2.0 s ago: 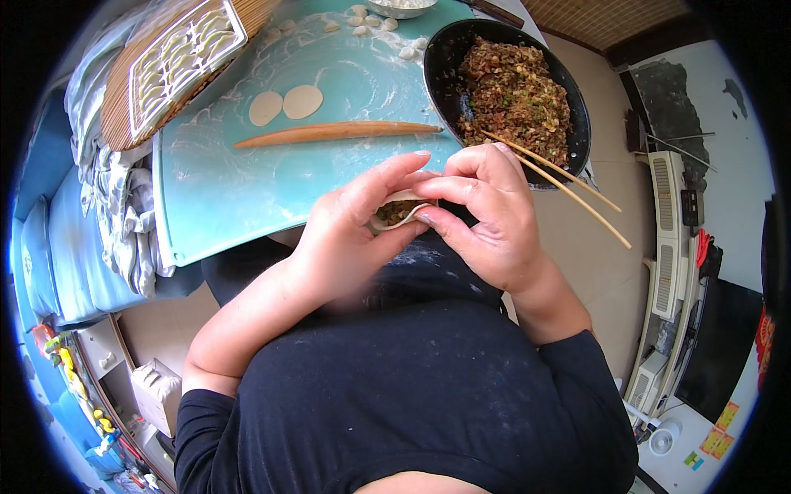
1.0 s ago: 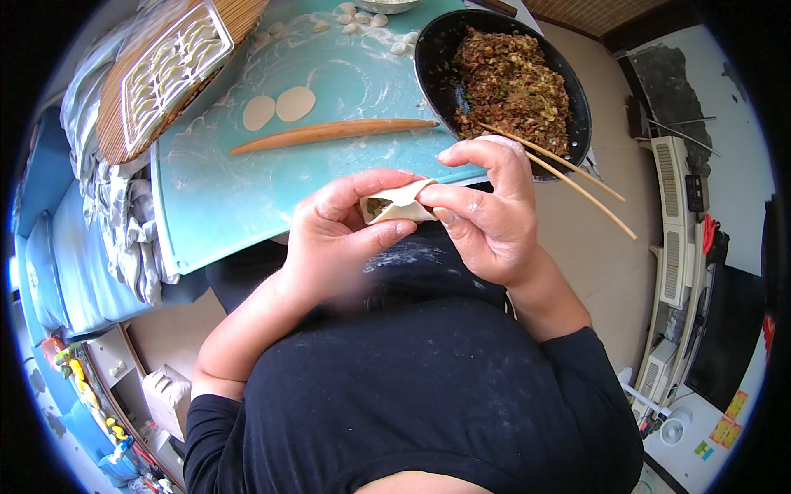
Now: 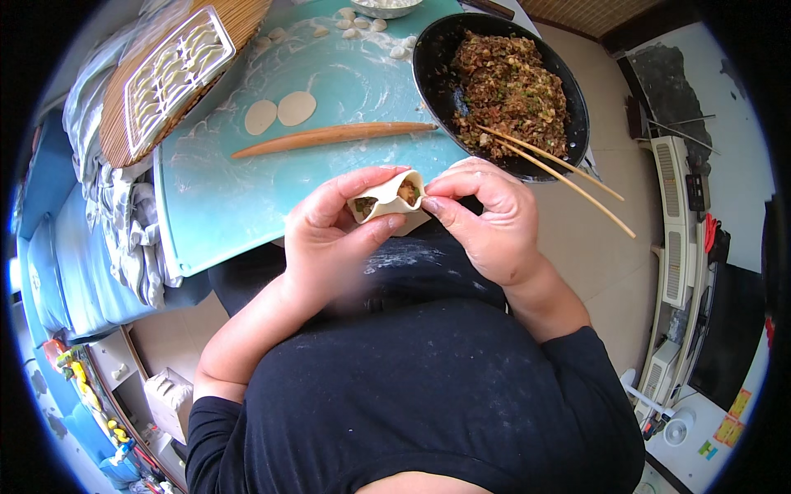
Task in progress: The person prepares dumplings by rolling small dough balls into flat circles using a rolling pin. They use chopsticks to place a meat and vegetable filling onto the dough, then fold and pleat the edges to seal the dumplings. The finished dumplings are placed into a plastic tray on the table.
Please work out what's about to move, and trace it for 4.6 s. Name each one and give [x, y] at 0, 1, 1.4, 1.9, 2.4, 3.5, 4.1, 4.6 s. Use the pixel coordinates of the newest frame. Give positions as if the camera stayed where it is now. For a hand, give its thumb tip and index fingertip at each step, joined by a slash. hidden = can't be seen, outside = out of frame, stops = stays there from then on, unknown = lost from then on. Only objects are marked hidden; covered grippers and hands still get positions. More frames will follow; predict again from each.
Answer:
hand-folded dumpling: [389, 198] [373, 190] [378, 195] [378, 201] [379, 211] [401, 184] stops
left hand: [398, 224]/[392, 169] [389, 207]/[377, 164] [393, 216]/[379, 168] [398, 218]/[386, 172] [399, 219]/[393, 180] [361, 184]/[366, 173] [382, 202]/[373, 184] [384, 207]/[369, 183]
right hand: [426, 206]/[431, 192] [401, 205]/[411, 170] [396, 203]/[394, 169] [408, 197]/[404, 170] [400, 207]/[387, 182] [406, 209]/[397, 163] [401, 203]/[401, 161] [401, 208]/[404, 166]

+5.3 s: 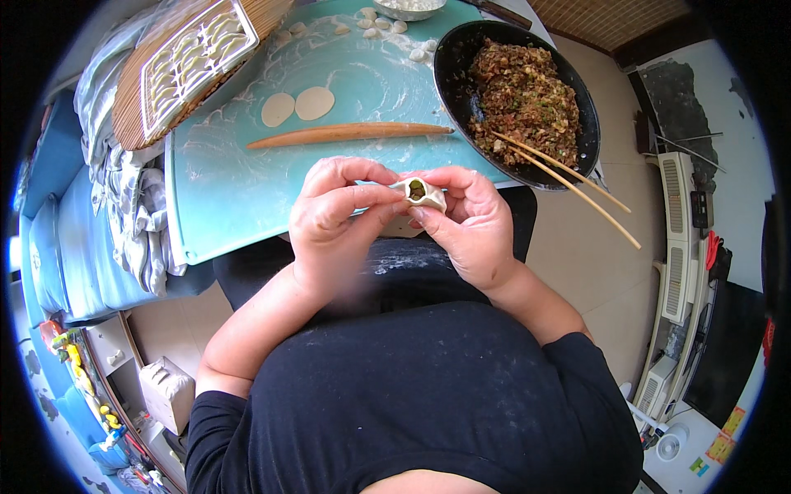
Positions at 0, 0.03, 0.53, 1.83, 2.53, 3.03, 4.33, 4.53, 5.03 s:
hand-folded dumpling: [421, 194] [421, 194] [422, 197] [416, 205] [415, 206] [396, 191] [385, 211] [388, 217] [378, 205]
left hand: [397, 206]/[396, 192] [395, 206]/[395, 193] [401, 211]/[406, 179] [400, 216]/[400, 198] [404, 217]/[402, 182] [388, 190]/[397, 164] [380, 194]/[392, 187] [383, 197]/[395, 197] [372, 184]/[384, 182]
right hand: [415, 211]/[421, 176] [416, 212]/[421, 176] [419, 215]/[420, 178] [416, 218]/[409, 183] [410, 223]/[405, 184] [433, 186]/[435, 185] [398, 192]/[410, 207] [403, 183]/[412, 199] [393, 182]/[403, 203]

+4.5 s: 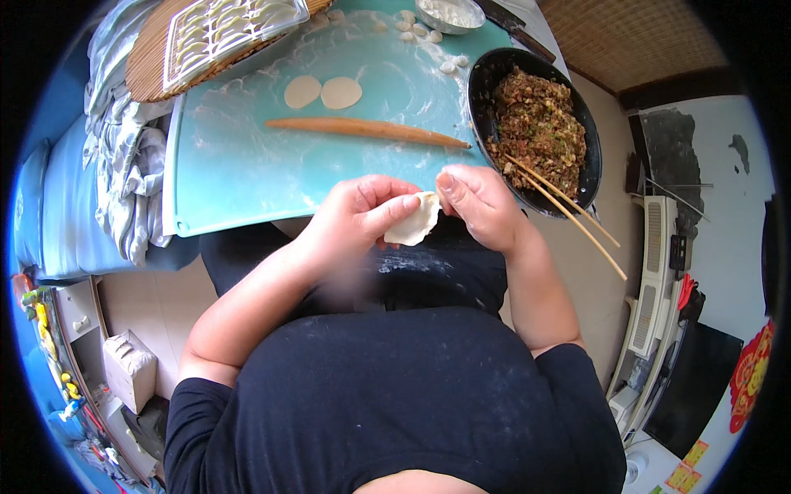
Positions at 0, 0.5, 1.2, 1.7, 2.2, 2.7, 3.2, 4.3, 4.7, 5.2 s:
hand-folded dumpling: [414, 219] [407, 205] [404, 191] [392, 185] [274, 29] outside outside outside outside outside
plastic tray filled with dumplings: [231, 31] [231, 31] [231, 31] [231, 31] [231, 31] [231, 31] [231, 31] [236, 26] [229, 24] outside
empty clear plastic tray: hidden hidden hidden hidden outside outside outside outside outside [140, 124]
left hand: [412, 199]/[419, 201] [404, 184]/[410, 184] [396, 189]/[399, 170] [401, 196]/[400, 164] [288, 49]/[279, 28] outside outside outside [142, 12]/[152, 10] [148, 202]/[150, 199]
right hand: [435, 188]/[436, 205] [424, 186]/[426, 207] [423, 196]/[430, 210] [422, 198]/[430, 206] [444, 190]/[444, 197] [459, 203]/[457, 211] [442, 186]/[441, 195] [303, 26]/[316, 38] [297, 15]/[300, 20] outside

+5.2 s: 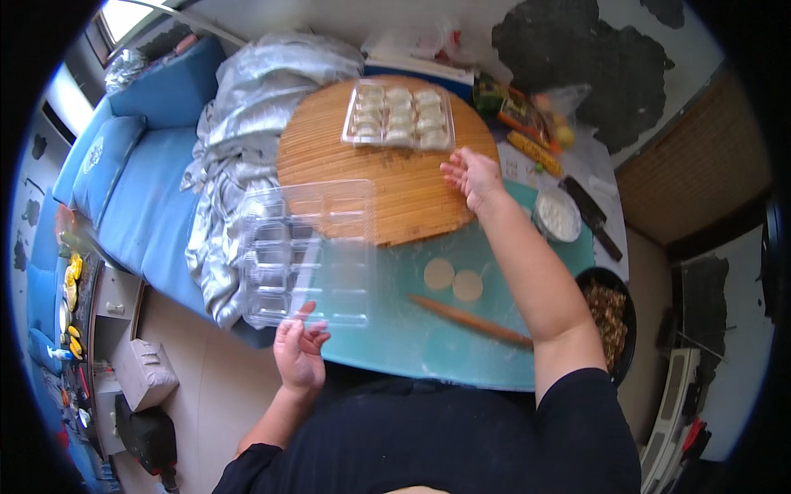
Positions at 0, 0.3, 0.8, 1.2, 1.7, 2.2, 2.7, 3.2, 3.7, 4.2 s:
empty clear plastic tray: [308, 253] [343, 325] [379, 307] stops
wooden rolling pin: [473, 322] [473, 322] [507, 300] [517, 295] [527, 287] stops
pair of wooden chopsticks: [603, 405] [603, 405] [603, 405] [603, 405] [603, 405] [603, 405] [603, 405] [603, 405] [603, 405] [632, 399]
left hand: [294, 322]/[297, 319] [328, 374]/[332, 373] [376, 356]/[382, 357] [469, 390]/[485, 363] [468, 390]/[488, 359] [459, 386]/[483, 366] [461, 387]/[486, 364] [470, 369]/[487, 350] [453, 262]/[458, 249] [470, 282]/[469, 271]
right hand: [464, 151]/[454, 157] [500, 300]/[500, 291] [523, 352]/[533, 336] [525, 349]/[527, 331] [502, 362]/[502, 341] [499, 368]/[499, 345] [498, 368]/[498, 345] [504, 361]/[506, 345] [587, 417]/[598, 412] [623, 381]/[621, 377]

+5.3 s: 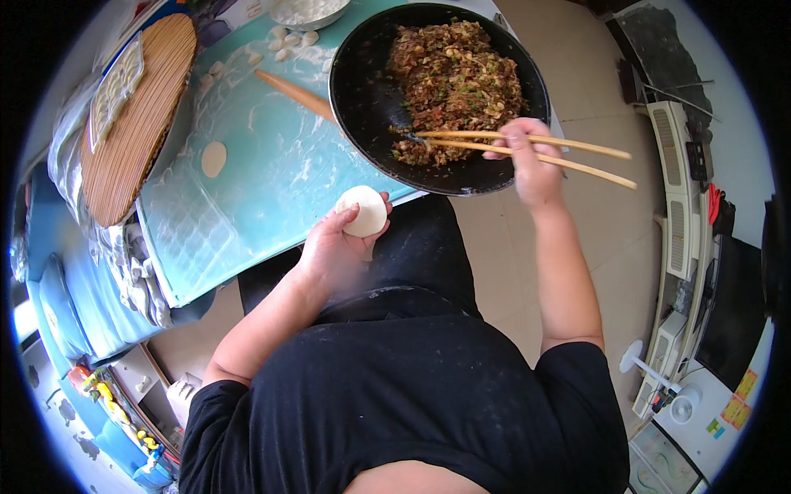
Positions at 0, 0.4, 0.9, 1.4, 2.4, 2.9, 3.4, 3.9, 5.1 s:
pair of wooden chopsticks: [519, 148] [509, 156] [483, 138] [473, 157] [497, 174] [490, 179] [487, 200] [467, 219] [361, 216]
round dough wrapper: [361, 210] [362, 208] [343, 172] [334, 149] [359, 190] [347, 164] [333, 208] [320, 281] [277, 295]
left hand: [355, 203]/[367, 189] [354, 198]/[369, 187] [330, 165]/[345, 151] [309, 144]/[335, 126] [328, 178]/[368, 167] [319, 153]/[352, 142] [302, 189]/[343, 177] [285, 234]/[345, 241] [242, 262]/[298, 250]
right hand: [513, 125]/[503, 130] [490, 131]/[481, 136] [470, 114]/[457, 122] [466, 131]/[450, 133] [473, 151]/[466, 152] [486, 153]/[467, 154] [522, 172]/[493, 180] [523, 152]/[489, 188] [391, 148]/[374, 186]

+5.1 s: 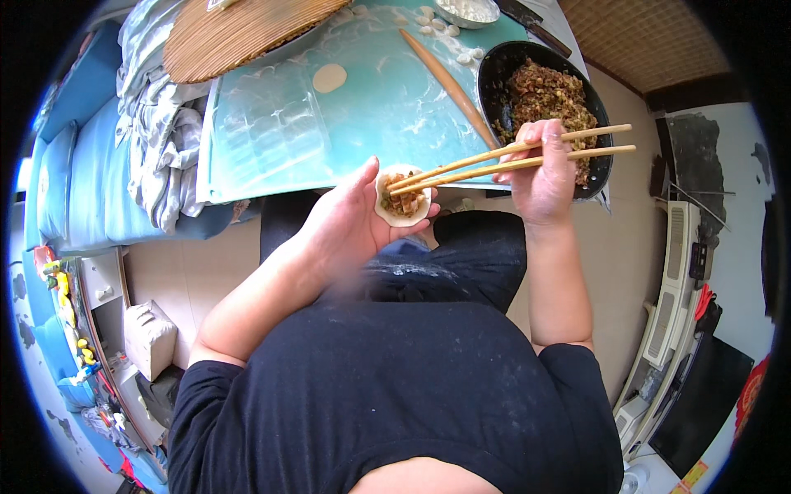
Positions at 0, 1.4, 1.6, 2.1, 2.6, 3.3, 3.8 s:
pair of wooden chopsticks: [510, 161] [518, 165] [522, 158] [528, 244] [491, 256] [565, 171] [554, 199]
round dough wrapper: [403, 195] [406, 198] [406, 193] [397, 157] [407, 143] [412, 155] [404, 178]
left hand: [371, 154]/[420, 174] [376, 153]/[429, 177] [373, 151]/[425, 172] [355, 127]/[413, 130] [363, 117]/[424, 118] [372, 122]/[428, 131] [383, 150]/[420, 158]
right hand: [558, 123]/[532, 143] [555, 126]/[534, 146] [567, 127]/[543, 144] [536, 282]/[536, 238] [480, 289]/[491, 251] [617, 169]/[590, 167] [551, 173]/[546, 174]

